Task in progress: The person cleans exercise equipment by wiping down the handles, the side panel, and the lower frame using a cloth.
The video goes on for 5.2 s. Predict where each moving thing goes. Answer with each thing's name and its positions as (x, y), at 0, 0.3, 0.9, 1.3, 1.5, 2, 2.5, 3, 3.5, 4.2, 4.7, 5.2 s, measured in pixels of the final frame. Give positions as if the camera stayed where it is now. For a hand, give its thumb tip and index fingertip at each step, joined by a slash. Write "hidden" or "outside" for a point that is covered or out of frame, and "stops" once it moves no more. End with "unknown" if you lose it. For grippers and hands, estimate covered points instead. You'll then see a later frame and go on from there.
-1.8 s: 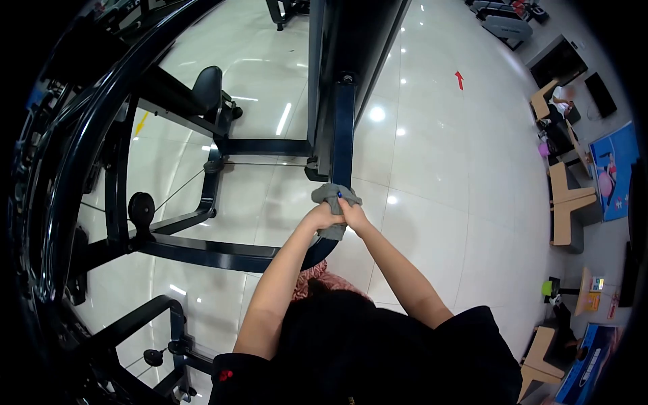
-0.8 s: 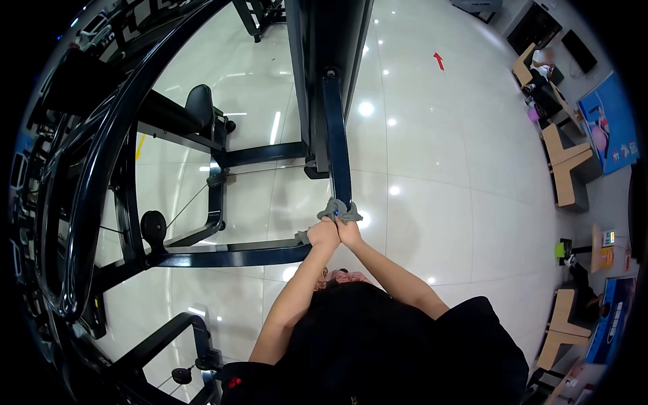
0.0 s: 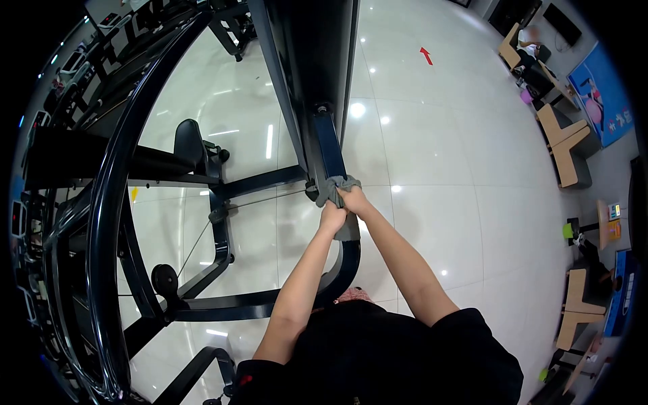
gray cleaning cloth: (337, 192) (330, 165) (322, 134) (322, 131) (321, 129) (328, 160) (340, 200) (343, 228) (345, 250) (332, 273) (318, 290) (262, 302)
left hand: (346, 208)/(336, 198) (343, 179)/(340, 168) (333, 146)/(331, 137) (332, 138)/(329, 134) (332, 138)/(322, 135) (345, 170)/(324, 166) (350, 218)/(333, 201) (356, 246)/(343, 234) (357, 272)/(339, 264) (331, 291)/(324, 281) (314, 307)/(307, 289) (260, 311)/(252, 298)
right hand: (335, 188)/(336, 187) (330, 159)/(331, 160) (322, 126)/(323, 130) (321, 124)/(323, 127) (323, 126)/(325, 127) (332, 154)/(339, 161) (342, 199)/(344, 202) (346, 227)/(345, 225) (351, 251)/(354, 247) (324, 284)/(321, 275) (318, 290)/(323, 287) (260, 313)/(262, 301)

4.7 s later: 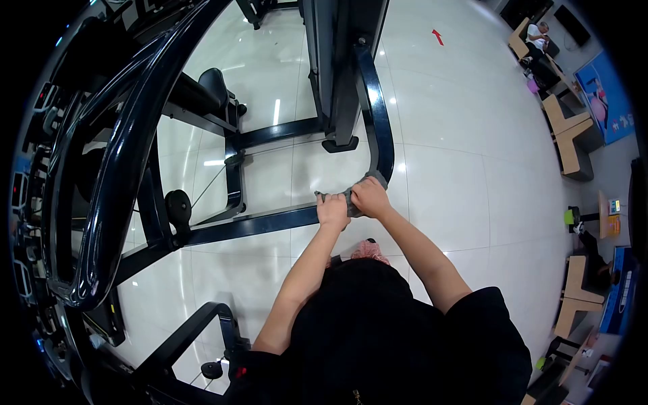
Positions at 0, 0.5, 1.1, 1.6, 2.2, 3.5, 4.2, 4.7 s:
gray cleaning cloth: (351, 197) (291, 212) (274, 217) (282, 215) (319, 209) (351, 195) (298, 216) (265, 223)
left hand: (346, 219)/(339, 199) (285, 227)/(279, 211) (268, 226)/(264, 214) (299, 231)/(287, 212) (339, 228)/(321, 209) (362, 215)/(362, 194) (298, 236)/(299, 216) (270, 245)/(259, 227)
right hand: (353, 194)/(357, 193) (289, 222)/(292, 207) (281, 224)/(276, 209) (299, 230)/(294, 214) (339, 222)/(330, 207) (366, 211)/(370, 193) unknown

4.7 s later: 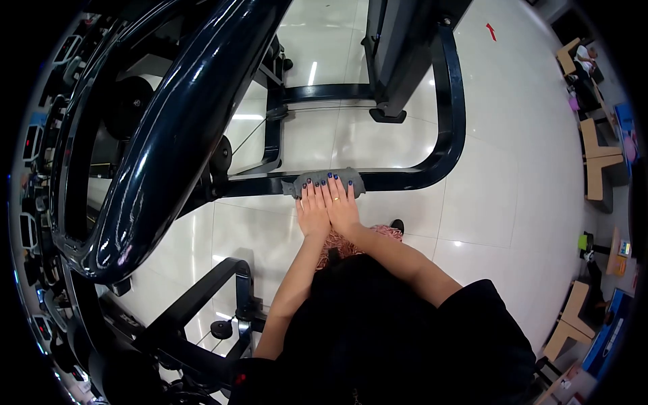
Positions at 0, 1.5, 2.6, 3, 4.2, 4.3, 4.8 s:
gray cleaning cloth: (324, 182) (403, 175) hidden hidden hidden (251, 194) (256, 186)
left hand: (325, 206)/(316, 185) (404, 191)/(404, 172) (267, 210)/(244, 193) (259, 205)/(237, 187) (256, 199)/(238, 184) (258, 199)/(235, 188) (275, 202)/(253, 190)
right hand: (327, 203)/(325, 185) (420, 183)/(414, 172) (274, 213)/(252, 194) (264, 214)/(250, 191) (260, 209)/(247, 190) (263, 206)/(248, 188) (284, 208)/(265, 187)

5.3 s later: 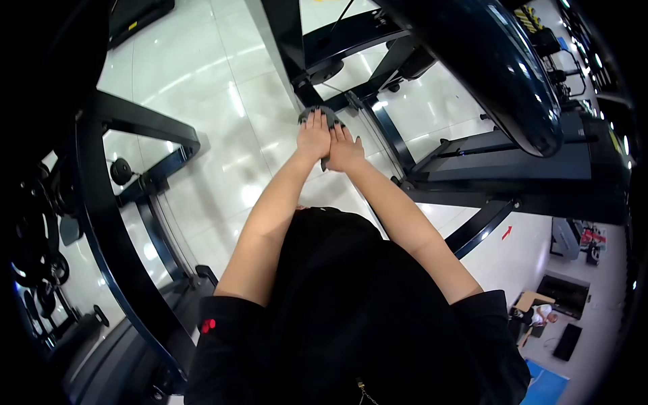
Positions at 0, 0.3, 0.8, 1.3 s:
gray cleaning cloth: (321, 119) (316, 121) (300, 114) (322, 142)
left hand: (329, 133)/(321, 114) (323, 121)/(316, 105) (320, 111)/(309, 97) (343, 148)/(333, 132)
right hand: (329, 163)/(334, 129) (327, 153)/(328, 117) (318, 139)/(321, 105) (338, 168)/(342, 140)

